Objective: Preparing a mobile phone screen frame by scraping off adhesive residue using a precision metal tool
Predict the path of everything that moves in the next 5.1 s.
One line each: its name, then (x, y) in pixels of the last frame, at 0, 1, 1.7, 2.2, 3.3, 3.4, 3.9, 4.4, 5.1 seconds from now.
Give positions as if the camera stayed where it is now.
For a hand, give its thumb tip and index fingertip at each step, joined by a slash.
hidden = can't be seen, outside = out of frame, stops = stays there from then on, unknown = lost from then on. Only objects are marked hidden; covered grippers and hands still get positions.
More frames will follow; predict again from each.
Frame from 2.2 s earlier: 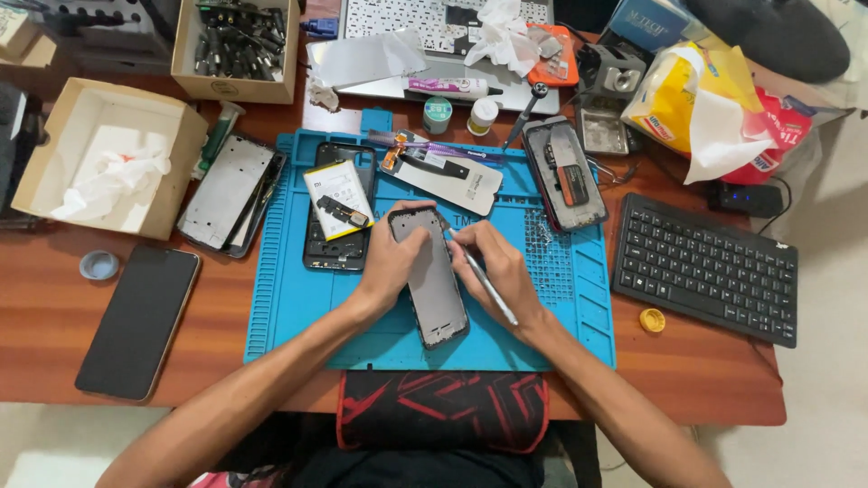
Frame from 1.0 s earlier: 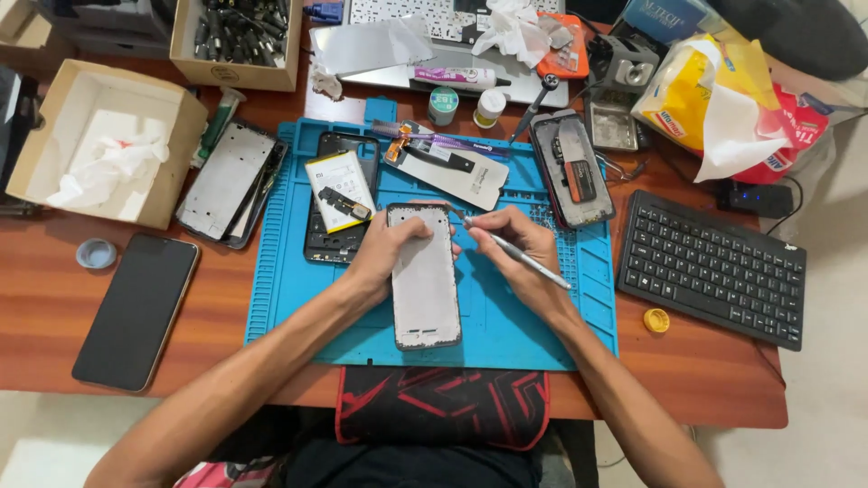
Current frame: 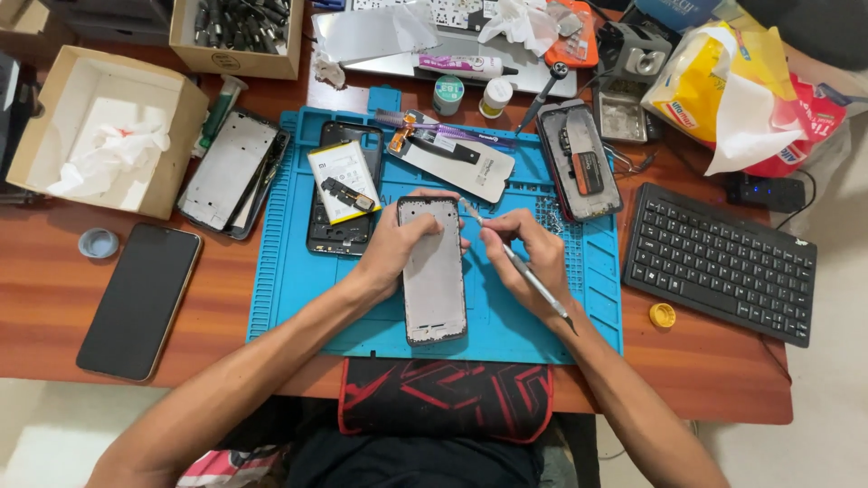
gray phone screen frame: (433, 268) (439, 257) (442, 266) (439, 259) (471, 269) (472, 269) (483, 274) (481, 277) (438, 228)
silver precision scraping tool: (521, 267) (494, 271) (496, 270) (484, 257) (529, 235) (531, 235) (543, 259) (543, 249) (540, 243)
left hand: (448, 232)/(468, 196) (431, 213)/(438, 180) (438, 221)/(448, 187) (430, 217)/(439, 183) (491, 286)/(496, 228) (488, 289)/(499, 233) (489, 290)/(509, 283) (485, 291)/(515, 276) (467, 233)/(470, 204)
right hand: (487, 230)/(489, 227) (461, 238)/(464, 235) (460, 232)/(465, 229) (456, 234)/(458, 222) (492, 205)/(497, 208) (501, 201)/(501, 210) (528, 208)/(528, 212) (528, 212)/(528, 225) (522, 205)/(503, 223)

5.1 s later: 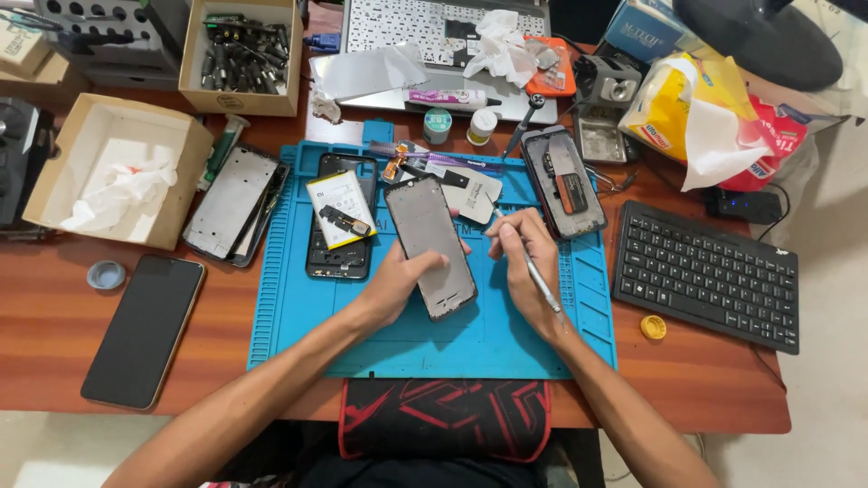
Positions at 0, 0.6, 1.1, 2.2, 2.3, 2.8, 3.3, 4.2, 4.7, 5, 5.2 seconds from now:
gray phone screen frame: (430, 247) (419, 244) (419, 245) (426, 258) (424, 258) (422, 258) (419, 261) (418, 264) (417, 264) (412, 260) (412, 259)
silver precision scraping tool: (526, 258) (492, 297) (488, 292) (490, 290) (488, 290) (495, 291) (488, 293) (486, 305) (489, 292) (485, 308) (490, 310)
left hand: (457, 251)/(459, 223) (448, 234)/(448, 217) (450, 230)/(445, 218) (439, 229)/(443, 212) (436, 224)/(440, 210) (428, 223)/(429, 213) (436, 221)/(428, 215) (438, 222)/(426, 218) (442, 228)/(430, 219) (432, 228)/(434, 212) (426, 229)/(434, 209)
right hand: (507, 223)/(491, 240) (468, 273)/(470, 268) (461, 269)/(469, 268) (469, 267)/(470, 264) (468, 267)/(466, 261) (466, 261)/(471, 253) (462, 266)/(468, 264) (458, 273)/(466, 275) (461, 259)/(467, 258) (453, 279)/(462, 279) (462, 278)/(467, 279)

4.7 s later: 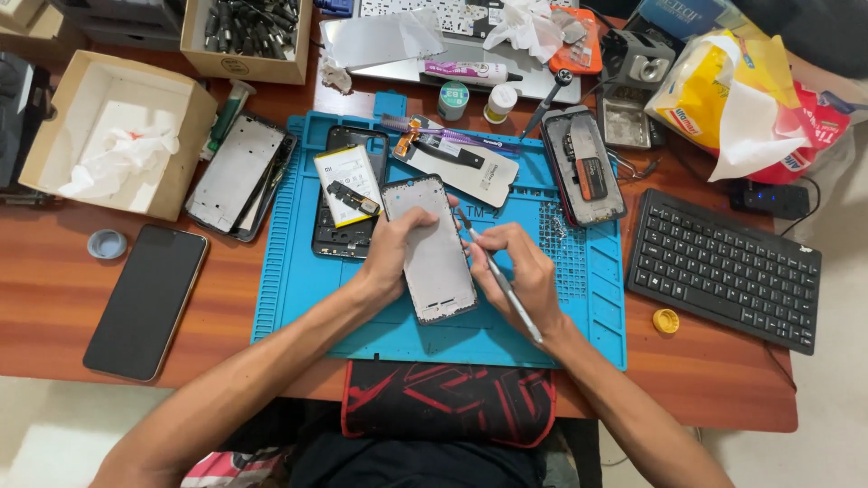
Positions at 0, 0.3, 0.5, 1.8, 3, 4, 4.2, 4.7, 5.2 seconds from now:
silver precision scraping tool: (502, 281) (496, 296) (502, 299) (501, 284) (497, 292) (492, 287) (493, 283) (498, 287) (494, 293)
right hand: (474, 245)/(481, 244) (465, 265)/(474, 265) (474, 264)/(480, 266) (472, 252)/(476, 242) (471, 261)/(474, 260) (466, 250)/(469, 250) (467, 249)/(470, 247) (472, 251)/(474, 251) (469, 256)/(473, 257)

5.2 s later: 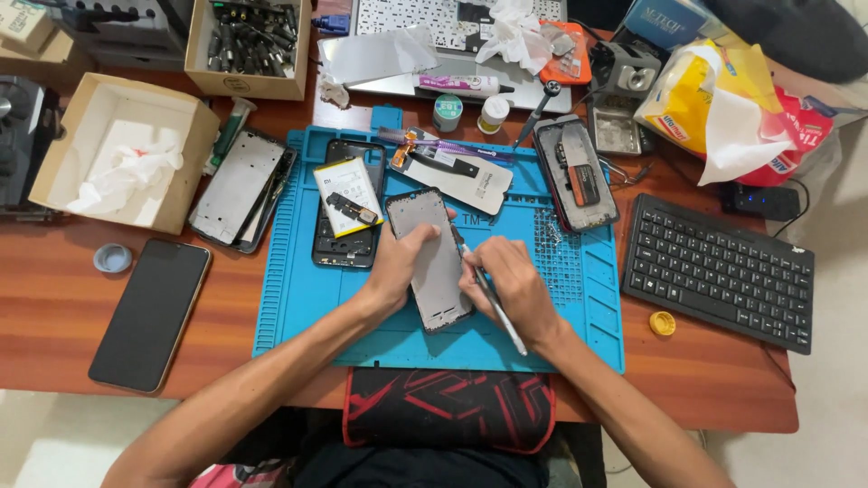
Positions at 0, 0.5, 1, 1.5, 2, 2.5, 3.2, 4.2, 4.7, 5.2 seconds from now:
gray phone screen frame: (430, 259) (431, 260) (432, 260) (429, 260) (432, 261) (433, 264) (438, 268) (439, 270) (438, 268) (442, 275)
silver precision scraping tool: (491, 297) (491, 289) (493, 291) (494, 299) (495, 290) (492, 287) (492, 279) (496, 292) (493, 283) (495, 280)
left hand: (454, 219)/(440, 214) (457, 217)/(439, 213) (459, 222)/(444, 215) (451, 217)/(436, 212) (458, 216)/(438, 213) (453, 224)/(434, 222) (451, 238)/(440, 235) (448, 239)/(440, 236) (450, 236)/(434, 232) (447, 232)/(458, 195)
right hand: (465, 261)/(469, 262) (463, 254)/(465, 252) (466, 258)/(469, 256) (467, 266)/(471, 266) (466, 255)/(470, 253) (464, 257)/(468, 253) (464, 243)/(466, 240) (470, 256)/(473, 256) (464, 244)/(466, 244) (470, 248)/(474, 243)

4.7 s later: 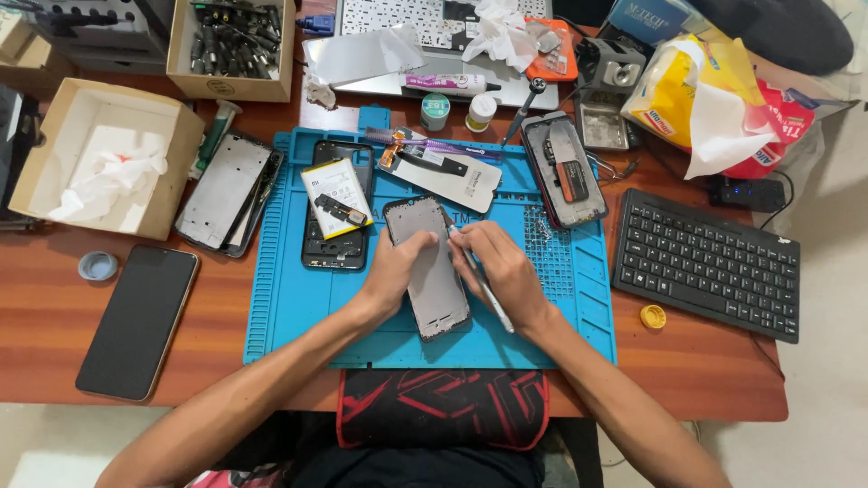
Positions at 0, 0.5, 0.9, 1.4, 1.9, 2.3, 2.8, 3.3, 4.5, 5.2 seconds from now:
silver precision scraping tool: (481, 281) (484, 277) (480, 283) (481, 287) (493, 285) (484, 291) (482, 287) (482, 287) (486, 287) (493, 308)
left hand: (438, 234)/(423, 230) (434, 230)/(444, 193) (431, 230)/(444, 200) (431, 231)/(445, 200) (437, 234)/(450, 199) (434, 233)/(447, 199) (435, 230)/(449, 197) (434, 231)/(448, 199) (430, 231)/(444, 202) (423, 228)/(435, 198)
right hand: (452, 242)/(454, 242) (459, 246)/(462, 241) (458, 252)/(460, 252) (457, 258)/(462, 261) (466, 256)/(471, 255) (459, 260)/(462, 260) (458, 257)/(461, 261) (454, 259)/(465, 265) (449, 261)/(463, 272) (461, 282)/(473, 289)

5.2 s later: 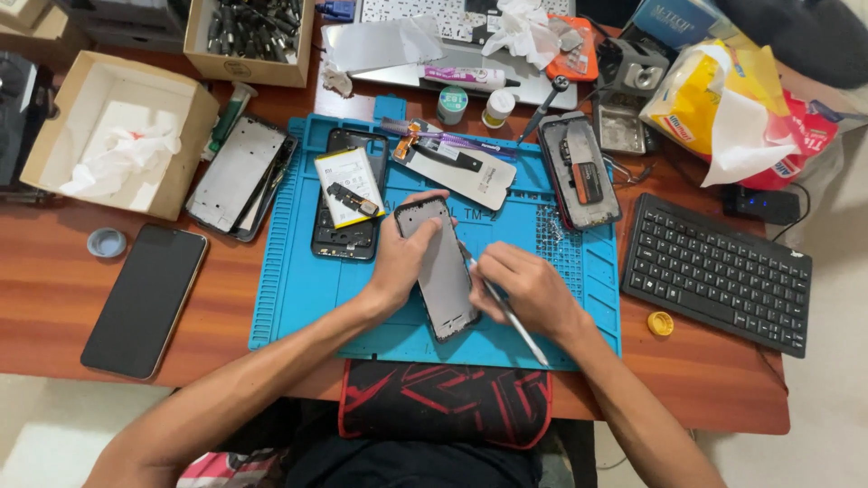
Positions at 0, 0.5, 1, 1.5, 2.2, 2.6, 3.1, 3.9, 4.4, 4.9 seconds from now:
gray phone screen frame: (438, 267) (434, 258) (431, 250) (429, 245) (464, 252) (443, 245) (439, 231) (426, 208) (416, 202) (409, 201)
silver precision scraping tool: (503, 305) (507, 307) (511, 297) (513, 300) (551, 262) (549, 267) (531, 280) (536, 271) (504, 293) (508, 294)
left hand: (437, 221)/(451, 191) (434, 213)/(443, 181) (426, 206)/(431, 174) (424, 203)/(427, 169) (467, 240)/(506, 227) (436, 197)/(458, 177) (460, 210)/(465, 172) (458, 220)/(468, 178) (450, 209)/(450, 193) (446, 209)/(444, 190)
right hand: (472, 277)/(484, 285) (474, 277)/(488, 288) (476, 273)/(488, 285) (478, 274)/(489, 284) (529, 224)/(532, 220) (520, 222)/(519, 220) (481, 244)/(489, 266) (504, 238)/(511, 225) (476, 265)/(479, 262) (480, 263)/(484, 262)

